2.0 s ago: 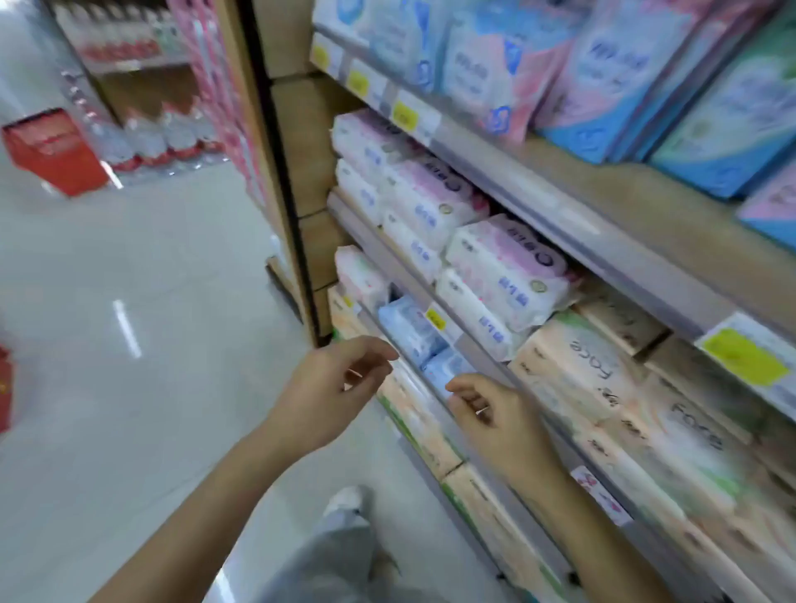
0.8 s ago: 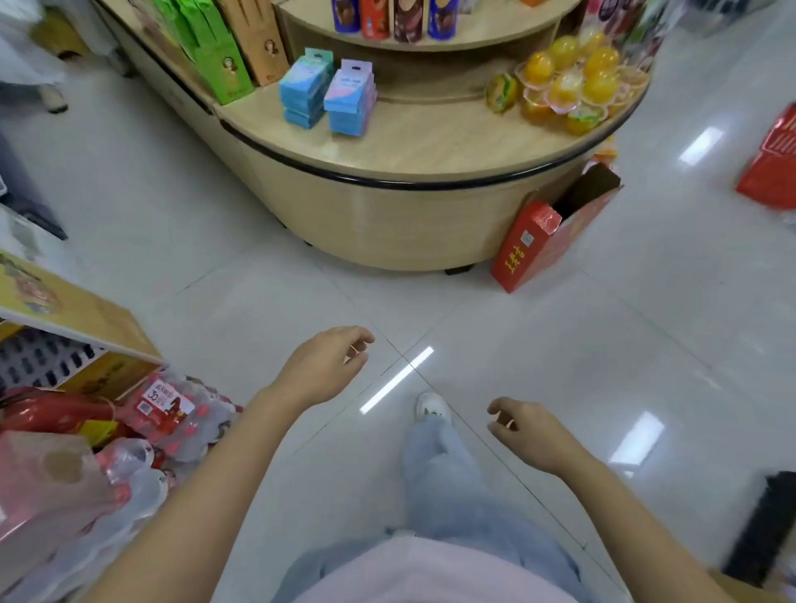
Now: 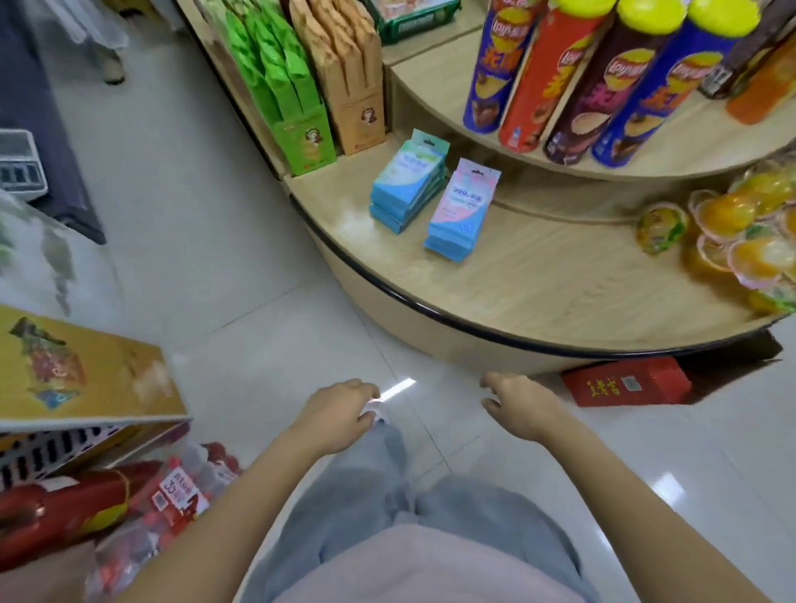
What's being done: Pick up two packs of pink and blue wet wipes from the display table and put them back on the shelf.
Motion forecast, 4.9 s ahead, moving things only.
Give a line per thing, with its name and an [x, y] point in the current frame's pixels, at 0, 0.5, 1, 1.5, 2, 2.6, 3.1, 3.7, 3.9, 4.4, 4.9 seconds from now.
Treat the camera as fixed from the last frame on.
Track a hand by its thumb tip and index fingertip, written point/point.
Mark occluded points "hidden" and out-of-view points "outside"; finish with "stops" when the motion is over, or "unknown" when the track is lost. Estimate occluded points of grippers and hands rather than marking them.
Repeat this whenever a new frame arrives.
pink and blue wet wipes pack: [464, 200] [465, 199] [463, 211] [431, 234] [416, 213] [508, 227] [686, 560] outside outside hidden hidden
pink and blue wet wipes pack: hidden hidden hidden [468, 205] [473, 219] [568, 298] outside outside outside hidden hidden
left hand: [374, 395]/[381, 377] [457, 206]/[449, 188] [479, 221]/[449, 202] [421, 232]/[413, 232] [402, 215]/[399, 206] [488, 220]/[497, 211] [659, 526]/[676, 522] outside outside unknown
right hand: [482, 386]/[480, 370] [486, 293]/[485, 290] [488, 235]/[494, 238] [470, 198]/[489, 209] [465, 228]/[477, 237] [545, 307]/[562, 310] outside outside outside unknown

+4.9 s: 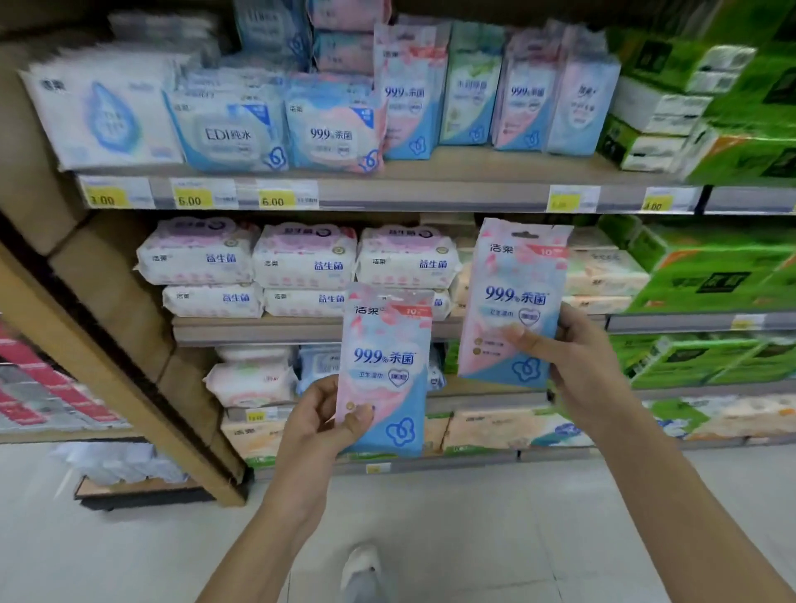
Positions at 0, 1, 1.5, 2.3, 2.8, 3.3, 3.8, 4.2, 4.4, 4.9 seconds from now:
pink and blue wet wipes pack: [384, 369] [397, 185] [431, 98] [425, 106] [428, 103] hidden hidden hidden hidden hidden
pink and blue wet wipes pack: [514, 303] [418, 109] hidden hidden hidden hidden hidden hidden hidden hidden
left hand: [368, 413]/[361, 388] [389, 224]/[378, 211] [427, 140]/[405, 118] [406, 137]/[388, 89] [380, 178]/[383, 174] [349, 473]/[344, 457] outside unknown
right hand: [509, 335]/[510, 307] [411, 127]/[439, 113] [447, 119]/[453, 98] [434, 135]/[447, 124] [469, 145]/[460, 155] [413, 419]/[421, 424] outside unknown

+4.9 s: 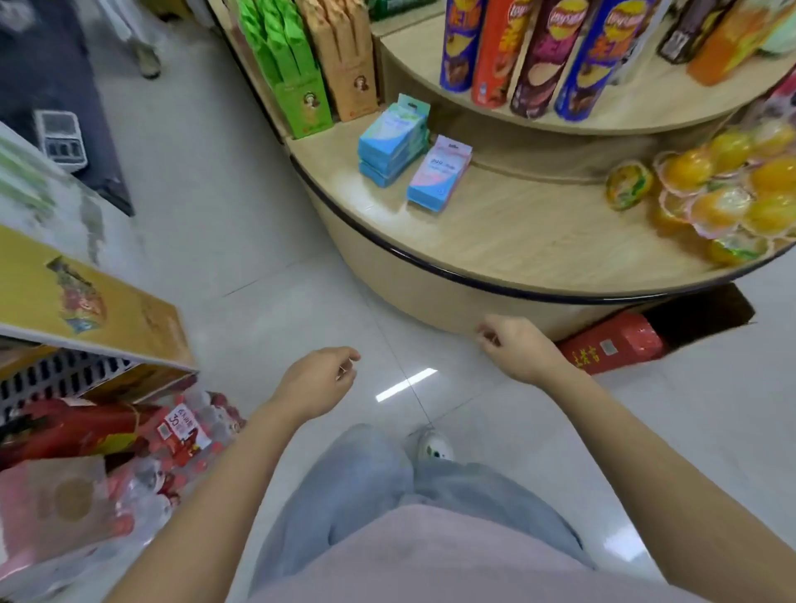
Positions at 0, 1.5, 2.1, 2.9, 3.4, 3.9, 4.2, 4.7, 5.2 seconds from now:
pink and blue wet wipes pack: [439, 170] [424, 173] [390, 205] [417, 167] [525, 221] outside outside hidden hidden
pink and blue wet wipes pack: hidden [443, 176] [434, 179] [464, 189] [511, 314] outside outside hidden hidden
left hand: [351, 366]/[357, 356] [424, 182]/[410, 184] [391, 211]/[379, 215] [405, 180]/[403, 172] [500, 237]/[518, 228] outside outside unknown
right hand: [480, 328]/[475, 321] [452, 185]/[455, 191] [427, 187]/[452, 198] [461, 202]/[470, 207] [492, 336]/[505, 344] outside outside unknown

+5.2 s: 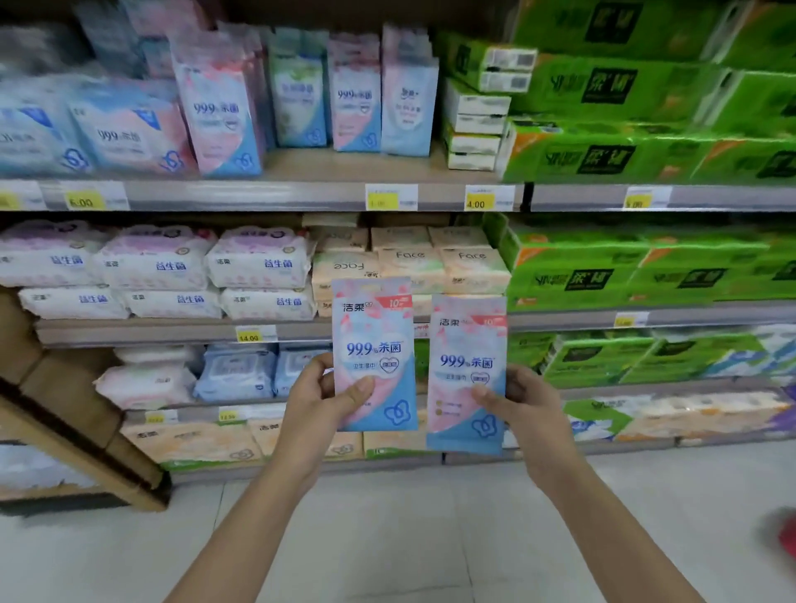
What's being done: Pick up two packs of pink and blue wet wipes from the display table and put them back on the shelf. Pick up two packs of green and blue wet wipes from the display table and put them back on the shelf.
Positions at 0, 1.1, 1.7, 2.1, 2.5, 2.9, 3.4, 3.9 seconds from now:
pink and blue wet wipes pack: [373, 354] [320, 147] [358, 99] [358, 103] [355, 96] [347, 90] hidden hidden
pink and blue wet wipes pack: [466, 373] [355, 90] hidden hidden hidden hidden hidden hidden
left hand: [367, 382]/[356, 360] [326, 182]/[311, 165] [353, 128]/[339, 114] [349, 127]/[332, 111] [352, 115]/[326, 84] [313, 219]/[308, 202] [248, 559]/[235, 552] outside
right hand: [470, 378]/[475, 359] [362, 114]/[379, 113] [374, 112]/[378, 112] [369, 132]/[379, 115] [371, 118]/[386, 98] [326, 202]/[325, 205] [287, 481]/[282, 487] outside

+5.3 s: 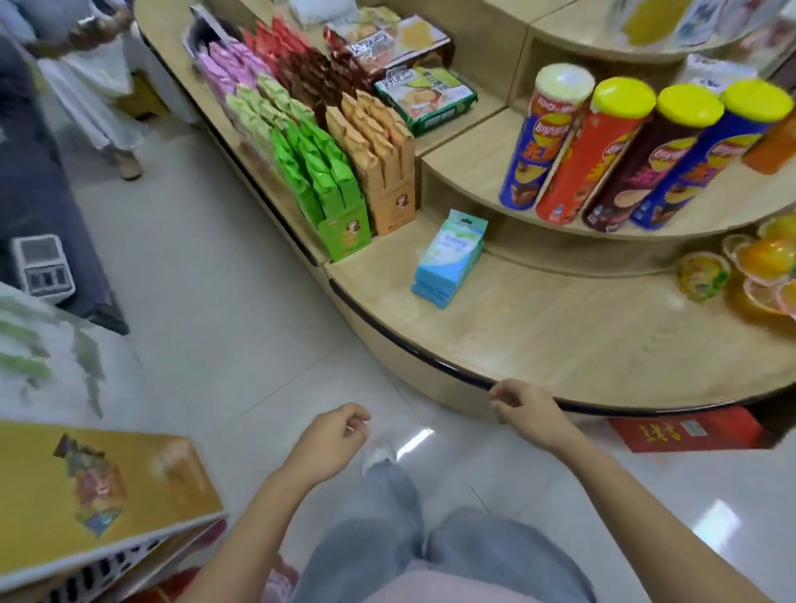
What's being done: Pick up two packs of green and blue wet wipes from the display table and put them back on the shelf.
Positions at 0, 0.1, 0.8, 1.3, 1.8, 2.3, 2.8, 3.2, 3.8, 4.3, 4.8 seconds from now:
green and blue wet wipes pack: [450, 250] [450, 250] [452, 252] [405, 261] [404, 252] [492, 294] outside outside hidden hidden hidden
green and blue wet wipes pack: hidden hidden hidden [450, 231] [456, 246] [522, 319] outside hidden hidden hidden hidden
left hand: [364, 429]/[370, 422] [361, 371]/[367, 365] [457, 254]/[443, 252] [401, 264]/[392, 263] [400, 255]/[397, 248] [487, 302]/[492, 294] outside outside unknown
right hand: [495, 403]/[489, 399] [489, 392]/[484, 388] [490, 286]/[487, 287] [451, 259]/[468, 271] [452, 273]/[466, 284] [508, 362]/[522, 383] outside outside unknown

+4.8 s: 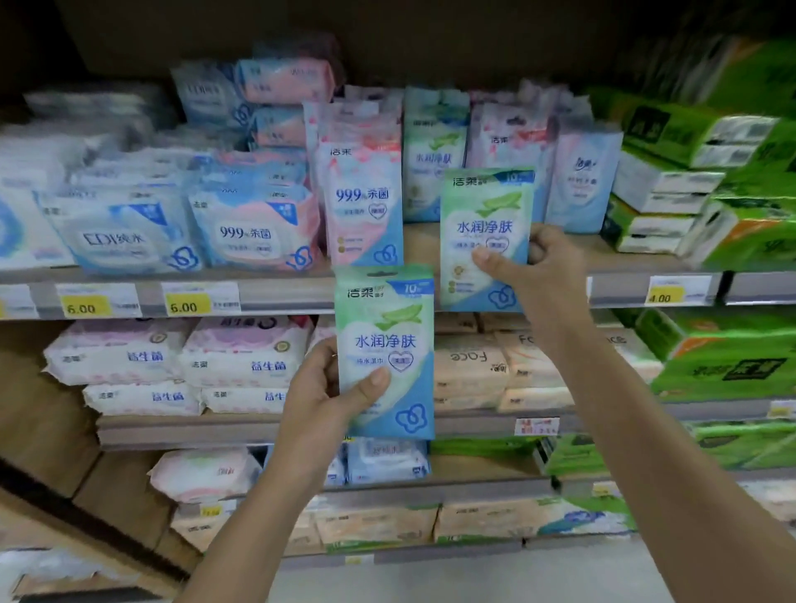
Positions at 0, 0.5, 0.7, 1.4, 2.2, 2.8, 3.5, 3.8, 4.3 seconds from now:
green and blue wet wipes pack: [386, 353] [385, 295] [388, 287] [416, 245] [445, 182] [430, 182] [418, 201] [418, 201] hidden
green and blue wet wipes pack: [485, 240] [438, 161] [445, 164] [457, 115] [457, 115] hidden hidden hidden hidden
left hand: [384, 380]/[373, 346] [402, 309]/[377, 285] [398, 298]/[382, 278] [425, 258]/[406, 233] [438, 199]/[419, 164] [421, 214]/[405, 160] [412, 301]/[417, 285] [351, 557]/[351, 537] unknown
right hand: [475, 254]/[492, 240] [428, 194]/[453, 184] [436, 213]/[461, 204] [450, 176]/[473, 156] [458, 205]/[475, 179] [451, 195]/[470, 187] [455, 301]/[452, 304] [406, 520]/[406, 530] outside

